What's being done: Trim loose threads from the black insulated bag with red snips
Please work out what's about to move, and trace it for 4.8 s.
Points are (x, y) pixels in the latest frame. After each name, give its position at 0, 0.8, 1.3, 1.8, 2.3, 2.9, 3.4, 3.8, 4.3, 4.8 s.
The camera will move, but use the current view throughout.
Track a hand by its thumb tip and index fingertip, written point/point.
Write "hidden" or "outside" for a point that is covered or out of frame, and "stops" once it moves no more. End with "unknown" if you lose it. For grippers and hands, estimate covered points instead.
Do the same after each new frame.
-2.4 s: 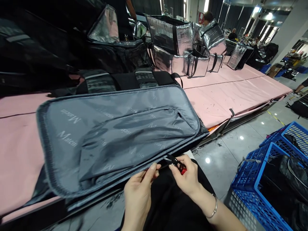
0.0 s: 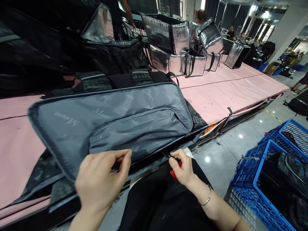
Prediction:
black bag with gray lining: (116, 128) (121, 132) (120, 132) (123, 134) (122, 133) (121, 134) (113, 138) (106, 141) (113, 139) (117, 137)
red thread snips: (176, 160) (179, 145) (176, 152) (163, 170) (162, 170) (162, 170) (178, 157) (175, 157) (180, 152) (175, 148)
left hand: (130, 153)/(128, 157) (131, 164)/(134, 170) (121, 161)/(124, 172) (139, 166)/(146, 171) (139, 166)/(145, 172) (138, 165)/(145, 171) (116, 168)/(116, 185) (135, 165)/(138, 169) (143, 167)/(150, 171) (149, 171)/(152, 164)
right hand: (170, 159)/(171, 159) (170, 144)/(176, 149) (167, 152)/(170, 155) (160, 174)/(159, 171) (158, 174)/(158, 171) (158, 173)/(158, 172) (168, 157)/(172, 157) (164, 158)/(176, 167) (169, 153)/(178, 161) (166, 150)/(165, 152)

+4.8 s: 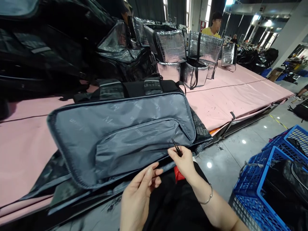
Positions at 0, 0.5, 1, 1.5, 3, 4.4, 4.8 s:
black bag with gray lining: (126, 137) (127, 138) (119, 142) (128, 140) (120, 147) stops
red thread snips: (178, 150) (182, 156) (181, 156) (183, 157) (169, 161) (165, 161) (165, 161)
left hand: (154, 171)/(156, 165) (160, 163)/(157, 165) (158, 167)/(154, 172) (154, 162)/(150, 172) (152, 169)/(150, 179) (149, 169)/(151, 178) (148, 170)/(151, 179)
right hand: (170, 151)/(169, 153) (176, 155)/(172, 159) (174, 153)/(174, 163) (172, 158)/(174, 167) (169, 162)/(170, 158) (166, 162)/(167, 159) (166, 162)/(167, 159)

